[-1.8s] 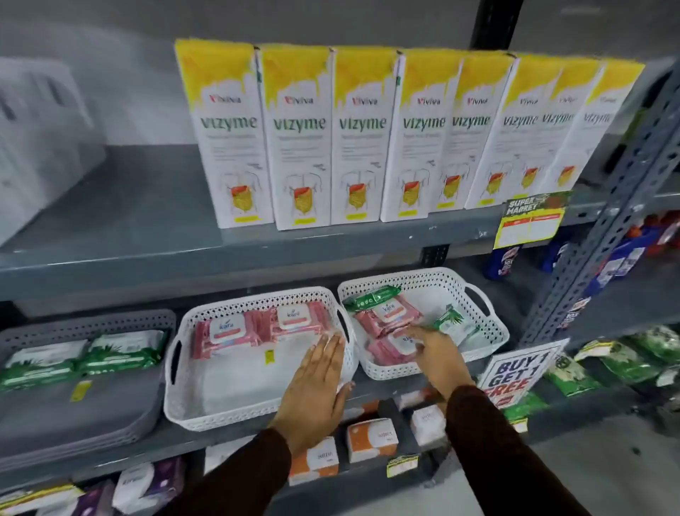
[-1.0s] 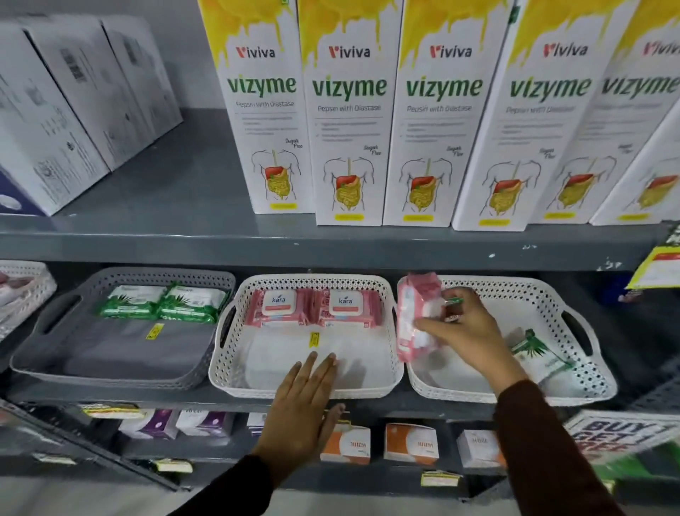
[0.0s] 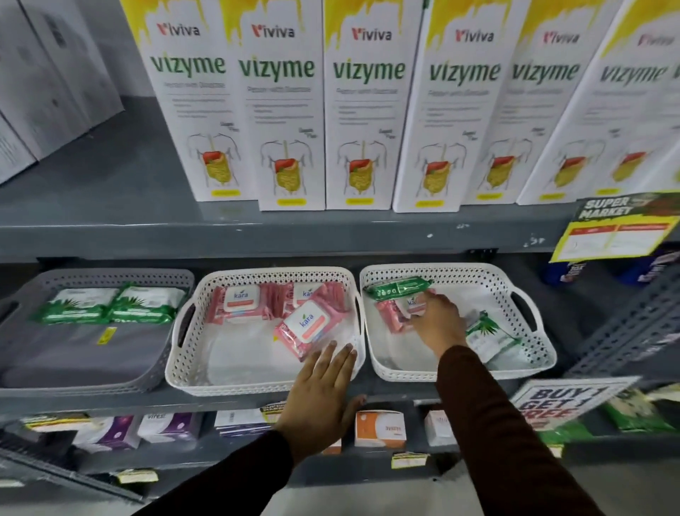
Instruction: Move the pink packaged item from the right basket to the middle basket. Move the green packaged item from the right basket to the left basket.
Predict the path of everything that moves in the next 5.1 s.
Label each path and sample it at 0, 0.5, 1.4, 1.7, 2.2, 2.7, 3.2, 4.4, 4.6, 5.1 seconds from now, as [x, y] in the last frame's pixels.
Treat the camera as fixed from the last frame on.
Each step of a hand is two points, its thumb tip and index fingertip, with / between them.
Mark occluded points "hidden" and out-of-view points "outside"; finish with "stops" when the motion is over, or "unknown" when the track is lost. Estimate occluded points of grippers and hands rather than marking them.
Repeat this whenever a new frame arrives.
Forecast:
pink Kara wipes pack: [405, 310] [401, 319] [233, 322] [236, 326] stops
green and white wipes pack: [396, 287] [396, 287] [396, 287] [396, 287] [392, 323] [364, 299] [91, 313] [134, 326] stops
green and white wipes pack: [488, 337] [488, 337] [488, 337] [488, 337] [488, 337] [488, 337] hidden [463, 341] [414, 336] [321, 295]
left hand: [364, 395]/[351, 356] [367, 392]/[356, 353] [227, 398]/[214, 363] [292, 401]/[277, 359] [333, 398]/[315, 357] [220, 397]/[206, 356] [80, 405]/[89, 378] [296, 393]/[290, 360] [294, 398]/[290, 366] [158, 400]/[152, 367]
right hand: [411, 319]/[418, 305] [399, 326]/[418, 305] [248, 336]/[232, 317] [358, 293]/[351, 287] [397, 344]/[405, 317] [358, 309]/[380, 301] [88, 329]/[106, 312] [445, 334]/[473, 324] [399, 357]/[412, 334] [302, 310]/[319, 291]

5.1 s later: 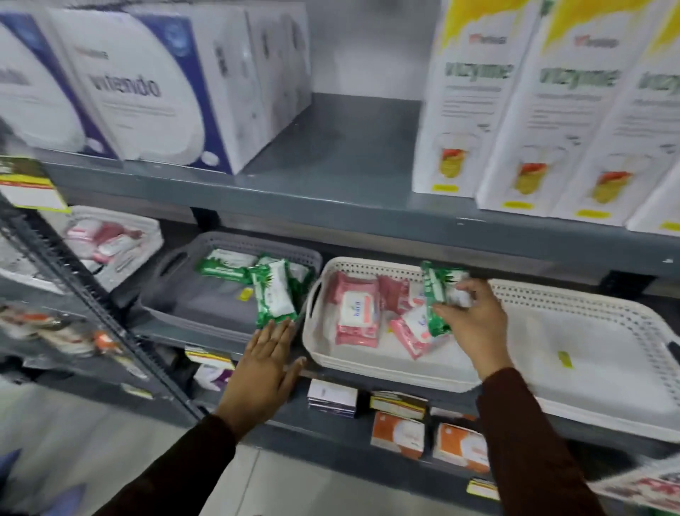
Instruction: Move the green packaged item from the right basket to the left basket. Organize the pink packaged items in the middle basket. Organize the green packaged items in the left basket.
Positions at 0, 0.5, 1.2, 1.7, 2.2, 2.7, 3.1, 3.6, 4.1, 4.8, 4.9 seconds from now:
pink Kara wipes pack: [418, 329] [418, 329] [402, 324] [412, 329] [412, 334] [413, 325] stops
green and white wipes pack: [274, 290] [274, 290] [274, 290] [274, 290] [274, 290] [274, 290] [265, 289] [263, 288] [259, 299] stops
green and white wipes pack: [446, 297] [226, 271] [219, 277] [219, 277] [219, 277] [219, 277] [221, 273] [221, 288] [210, 290] [203, 286] [203, 286]
left hand: [302, 358]/[292, 328] [192, 333]/[195, 313] [313, 307]/[314, 305] [364, 317]/[345, 280] [338, 330]/[370, 302] [361, 321]/[366, 293] [196, 286]/[195, 286] [196, 281]/[225, 268] [197, 294]/[217, 268] [229, 271]/[235, 253] [229, 273]/[234, 255]
right hand: [433, 307]/[453, 292] [210, 286]/[225, 272] [402, 320]/[393, 299] [403, 334]/[408, 307] [406, 339]/[420, 313] [405, 326]/[421, 303] [256, 289]/[274, 277] [261, 304]/[259, 278] [263, 313]/[238, 282] [247, 273]/[260, 257] [246, 275]/[260, 258]

